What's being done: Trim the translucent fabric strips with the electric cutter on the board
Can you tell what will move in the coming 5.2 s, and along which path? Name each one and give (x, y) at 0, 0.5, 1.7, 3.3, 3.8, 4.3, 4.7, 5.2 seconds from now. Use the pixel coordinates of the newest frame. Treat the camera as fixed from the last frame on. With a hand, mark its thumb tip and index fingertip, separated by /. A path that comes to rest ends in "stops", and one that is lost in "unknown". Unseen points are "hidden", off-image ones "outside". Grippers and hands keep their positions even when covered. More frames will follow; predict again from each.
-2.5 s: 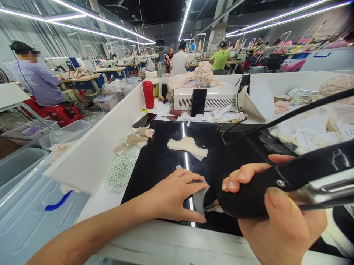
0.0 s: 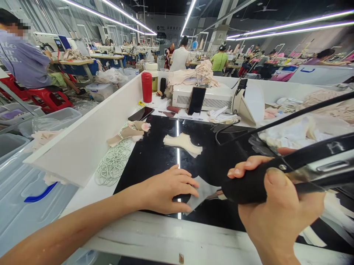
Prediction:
black electric cutter: (290, 174) (289, 177) (321, 177) (327, 145) (353, 147) outside stops
translucent fabric strip: (200, 191) (202, 191) (204, 196) (199, 194) (200, 185) (191, 178) (195, 169) (184, 141)
left hand: (191, 213)/(201, 203) (191, 216)/(202, 201) (200, 224)/(207, 202) (190, 189)/(193, 186) (196, 181)/(195, 181) (192, 177)/(196, 170) (190, 171)/(195, 159) (178, 136)/(182, 128)
right hand: (255, 164)/(279, 153) (252, 167)/(271, 156) (278, 168)/(304, 159) (311, 155)/(302, 175) unknown

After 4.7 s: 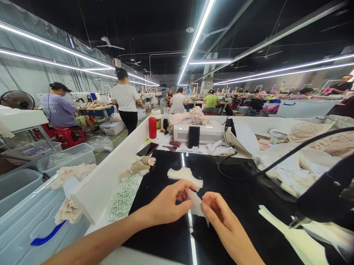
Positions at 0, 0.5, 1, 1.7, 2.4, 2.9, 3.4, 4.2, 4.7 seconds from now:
translucent fabric strip: (197, 204) (187, 175) (185, 174) hidden hidden hidden hidden hidden hidden
translucent fabric strip: hidden hidden hidden hidden hidden hidden (346, 233) outside (249, 255)
left hand: (193, 205)/(196, 193) (180, 170)/(184, 162) (179, 170)/(184, 166) (222, 224)/(232, 233) outside outside outside (301, 257)/(290, 264) (226, 227)/(218, 228)
right hand: (202, 201)/(201, 205) (190, 173)/(193, 176) (193, 183)/(193, 181) outside outside outside outside/(331, 222) outside (267, 257)/(253, 256)

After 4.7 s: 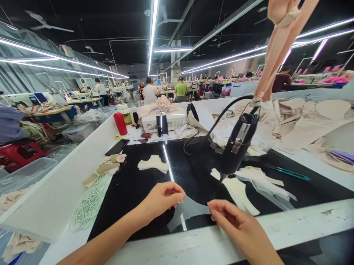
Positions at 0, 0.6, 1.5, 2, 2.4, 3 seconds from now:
translucent fabric strip: (189, 211) (173, 204) stops
translucent fabric strip: hidden hidden hidden hidden (280, 174) (219, 203)
left hand: (185, 196)/(182, 199) (171, 192)/(172, 193) (168, 183)/(166, 184) (168, 183)/(167, 184) (168, 184)/(167, 184) (175, 196)/(177, 197)
right hand: (213, 207)/(208, 209) (197, 210)/(195, 216) (264, 188)/(268, 185) (246, 183)/(252, 181) (280, 162)/(280, 162) (217, 185)/(217, 194)

